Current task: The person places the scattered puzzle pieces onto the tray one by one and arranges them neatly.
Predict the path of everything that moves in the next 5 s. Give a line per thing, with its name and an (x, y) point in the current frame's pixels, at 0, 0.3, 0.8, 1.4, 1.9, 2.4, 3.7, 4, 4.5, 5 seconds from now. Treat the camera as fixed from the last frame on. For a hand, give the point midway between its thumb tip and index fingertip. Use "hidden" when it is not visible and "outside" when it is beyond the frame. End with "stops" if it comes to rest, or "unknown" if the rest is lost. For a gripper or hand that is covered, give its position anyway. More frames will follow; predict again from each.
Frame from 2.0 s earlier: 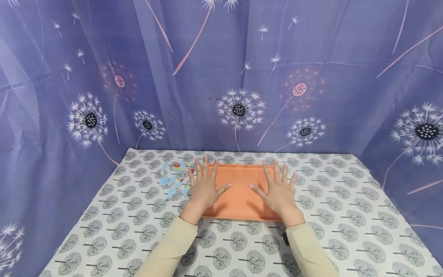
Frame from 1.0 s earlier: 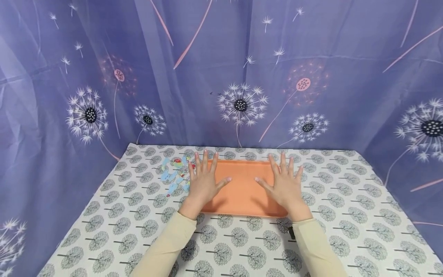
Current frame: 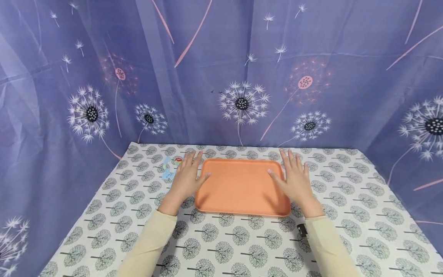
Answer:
blue and yellow puzzle piece: hidden hidden (192, 180) (192, 180) (192, 180) (191, 180) (192, 181) (194, 180) (210, 171) (232, 165)
left hand: (208, 162) (197, 163) (191, 171) (191, 179) (191, 181) (194, 183) (194, 179) (196, 175) (213, 167) (233, 162)
right hand: (278, 159) (281, 158) (286, 158) (287, 164) (287, 172) (286, 176) stops

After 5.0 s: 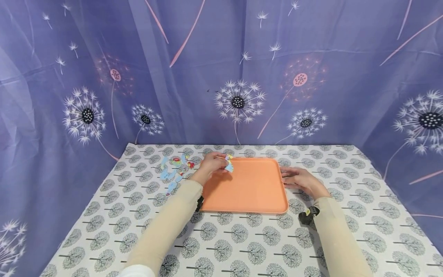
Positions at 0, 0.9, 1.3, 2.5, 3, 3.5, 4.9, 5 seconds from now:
blue and yellow puzzle piece: (229, 164) (256, 160) (265, 163) (269, 169) stops
left hand: (230, 160) (257, 159) (266, 163) (269, 168) (271, 170) (268, 169) (235, 154) (232, 154)

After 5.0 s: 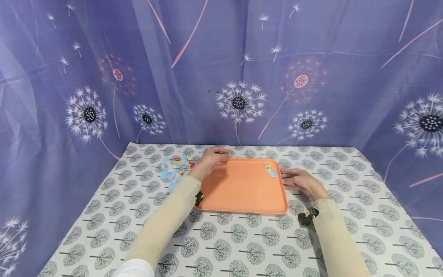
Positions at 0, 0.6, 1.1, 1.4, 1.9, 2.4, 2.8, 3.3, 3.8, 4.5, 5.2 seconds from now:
light blue puzzle piece: (172, 186) (172, 186) (172, 186) (172, 186) (172, 186) (170, 187) (171, 186) (174, 186) (190, 177) (213, 166) (235, 161)
left hand: (232, 154) (198, 162) (178, 171) (175, 178) (174, 187) (173, 189) (173, 187) (176, 180) (191, 173) (214, 162) (236, 158)

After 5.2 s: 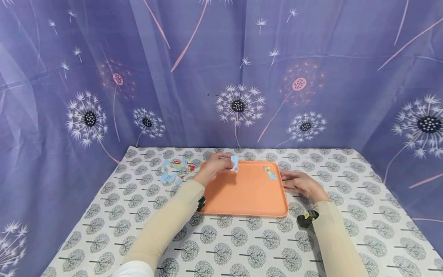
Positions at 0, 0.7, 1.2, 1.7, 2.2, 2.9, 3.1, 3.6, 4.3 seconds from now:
light blue puzzle piece: (235, 163) (252, 159) (255, 161) (257, 166) (258, 170) stops
left hand: (235, 160) (252, 157) (256, 160) (257, 164) (257, 166) (257, 168) (256, 168) (256, 169) (250, 162)

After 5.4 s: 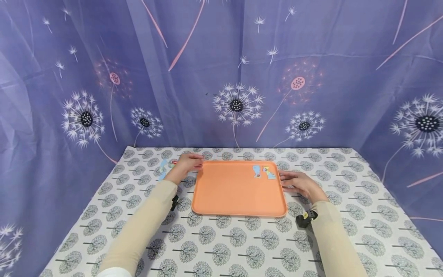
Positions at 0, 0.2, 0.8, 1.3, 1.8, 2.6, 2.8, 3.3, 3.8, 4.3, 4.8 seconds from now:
blue puzzle piece with dark pattern: (179, 179) (179, 179) (179, 179) (179, 179) (179, 178) (180, 176) (180, 173) (187, 172) (201, 165) (216, 165) (230, 165)
left hand: (205, 160) (196, 162) (182, 170) (181, 175) (183, 176) (184, 175) (183, 173) (188, 167) (201, 164) (217, 162) (231, 163)

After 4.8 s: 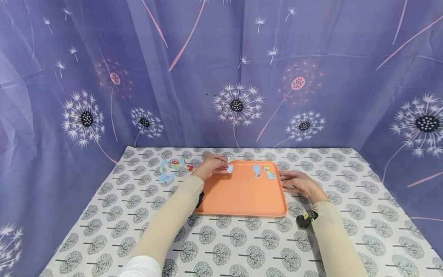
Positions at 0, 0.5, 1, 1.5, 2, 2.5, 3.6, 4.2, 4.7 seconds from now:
blue puzzle piece with dark pattern: (230, 165) (240, 166) (245, 169) stops
left hand: (231, 163) (242, 164) (246, 167) (247, 169) (246, 170) (248, 171) (237, 163) (214, 160) (186, 161)

